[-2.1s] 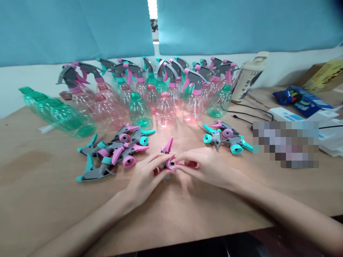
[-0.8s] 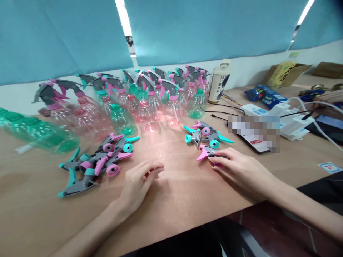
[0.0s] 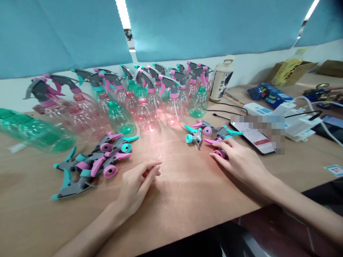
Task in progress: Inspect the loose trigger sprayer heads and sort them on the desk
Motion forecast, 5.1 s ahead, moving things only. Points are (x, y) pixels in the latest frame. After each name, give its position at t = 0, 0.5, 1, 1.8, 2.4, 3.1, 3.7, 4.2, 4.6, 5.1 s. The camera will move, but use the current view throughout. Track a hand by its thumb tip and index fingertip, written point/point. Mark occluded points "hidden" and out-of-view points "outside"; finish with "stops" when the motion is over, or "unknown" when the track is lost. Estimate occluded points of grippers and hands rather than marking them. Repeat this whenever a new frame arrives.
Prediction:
pink and grey trigger sprayer head: (220, 148) (209, 138) (201, 134) (207, 140) (213, 145) stops
teal and grey trigger sprayer head: (123, 143) (123, 143) (123, 143) (123, 143) (123, 143) (129, 145) (159, 164) (150, 159) (151, 161) (158, 163)
teal and grey trigger sprayer head: (196, 137) (196, 137) (193, 136) (202, 145) (191, 144) (201, 145) stops
left hand: (156, 169)/(160, 165) (157, 170)/(161, 169) (153, 169)/(160, 175) (152, 170)/(157, 180) (118, 163)/(122, 157) (131, 153)/(132, 148) (163, 172)/(164, 163) (154, 167)/(157, 156) (155, 167)/(158, 157) (157, 171)/(163, 159)
right hand: (215, 153)/(212, 144) (203, 138)/(206, 139) (185, 140)/(192, 125) (195, 151)/(192, 138) (174, 153)/(175, 145) (158, 166)/(157, 167) (167, 153)/(167, 157) (162, 168)/(156, 161) (160, 177)/(154, 163) (162, 176)/(158, 167)

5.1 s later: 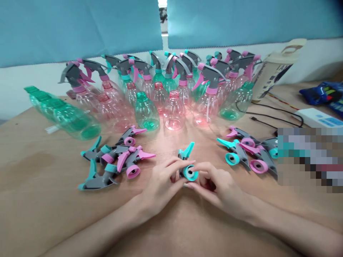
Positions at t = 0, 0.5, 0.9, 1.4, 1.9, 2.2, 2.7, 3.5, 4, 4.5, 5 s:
left hand: (184, 176)/(194, 164) (186, 178)/(196, 169) (188, 179)/(196, 170) (190, 179)/(196, 168) (188, 179)/(196, 167) (188, 179)/(196, 168) (189, 179)/(197, 169) (193, 183)/(195, 169) (195, 181)/(193, 166) (189, 179)/(195, 166) (187, 179)/(194, 163)
right hand: (192, 185)/(189, 174) (192, 185)/(188, 172) (192, 187)/(190, 172) (195, 179)/(191, 171) (202, 173)/(193, 171) (203, 175)/(194, 171) (204, 175)/(195, 173) (204, 176)/(200, 170) (204, 179)/(197, 174) (202, 179)/(196, 178) (199, 176)/(194, 171)

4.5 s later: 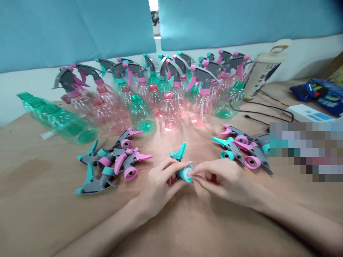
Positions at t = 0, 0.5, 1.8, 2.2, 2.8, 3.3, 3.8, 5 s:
teal and grey trigger sprayer head: (183, 169) (181, 168) (182, 165) (187, 165) (190, 155) (203, 158) (209, 155) (248, 140)
left hand: (185, 179)/(190, 166) (184, 179)/(190, 163) (185, 173)/(190, 161) (191, 175)/(192, 161) (191, 169)/(192, 152) (193, 170)/(188, 166) (193, 167)/(197, 166) (186, 161)/(189, 157)
right hand: (197, 177)/(192, 177) (195, 175)/(190, 171) (195, 171)/(190, 167) (196, 181)/(190, 172) (206, 145)/(197, 138) (205, 144)/(205, 153) (207, 145)/(205, 147) (250, 136)/(236, 128)

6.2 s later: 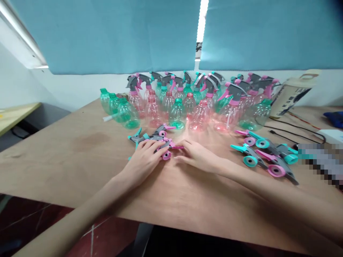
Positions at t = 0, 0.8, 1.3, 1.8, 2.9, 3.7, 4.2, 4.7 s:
pink and grey trigger sprayer head: (166, 150) (196, 150) (191, 150) (193, 153) (196, 155) (199, 156) (200, 157) (199, 159)
left hand: (162, 156)/(168, 150) (199, 158)/(201, 153) (195, 156)/(197, 150) (197, 160)/(199, 154) (202, 162)/(200, 155) (204, 163)/(206, 155) (202, 164)/(206, 157) (203, 167)/(206, 159)
right hand: (176, 159)/(172, 149) (208, 152)/(205, 143) (209, 153)/(207, 155) (208, 158)/(205, 158) (202, 168)/(203, 156) (202, 169)/(204, 156) (201, 168)/(203, 158) (208, 162)/(203, 163)

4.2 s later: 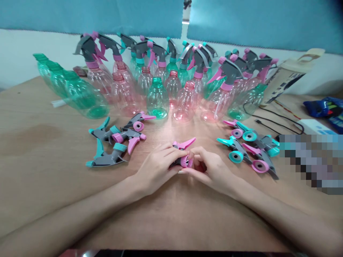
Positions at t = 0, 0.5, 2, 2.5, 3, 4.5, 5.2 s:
pink and grey trigger sprayer head: (182, 157) (180, 159) (168, 143) (170, 145) (176, 150) (181, 159) (181, 159)
left hand: (184, 167)/(189, 157) (185, 169)/(189, 160) (173, 150)/(174, 141) (173, 152)/(175, 143) (180, 158)/(183, 147) (186, 169)/(191, 156) (186, 168)/(192, 156)
right hand: (183, 172)/(186, 160) (191, 165)/(185, 165) (187, 169)/(187, 157) (189, 162)/(189, 158) (194, 150)/(191, 152) (195, 166)/(192, 163) (193, 168)/(186, 162)

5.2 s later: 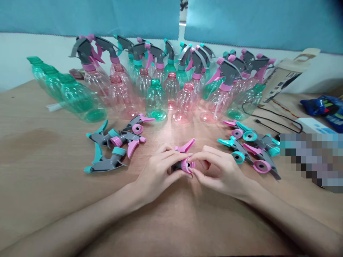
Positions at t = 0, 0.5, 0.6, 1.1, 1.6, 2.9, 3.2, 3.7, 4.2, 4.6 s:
pink and grey trigger sprayer head: (183, 162) (183, 161) (184, 161) (184, 161) (185, 163) (190, 165) (185, 162) (186, 156) (246, 138) (251, 142)
left hand: (188, 171)/(193, 159) (188, 173)/(193, 159) (189, 173)/(193, 159) (189, 172)/(193, 162) (190, 175)/(197, 162) (196, 178)/(202, 160) (192, 176)/(193, 158) (185, 164)/(191, 156) (244, 144)/(258, 133) (232, 148)/(245, 139)
right hand: (195, 170)/(188, 165) (194, 170)/(192, 164) (194, 169)/(192, 165) (192, 170)/(190, 164) (197, 168)/(192, 165) (199, 186)/(195, 185) (207, 173)/(210, 148) (212, 141)/(208, 137) (299, 156)/(299, 154) (289, 173)/(283, 168)

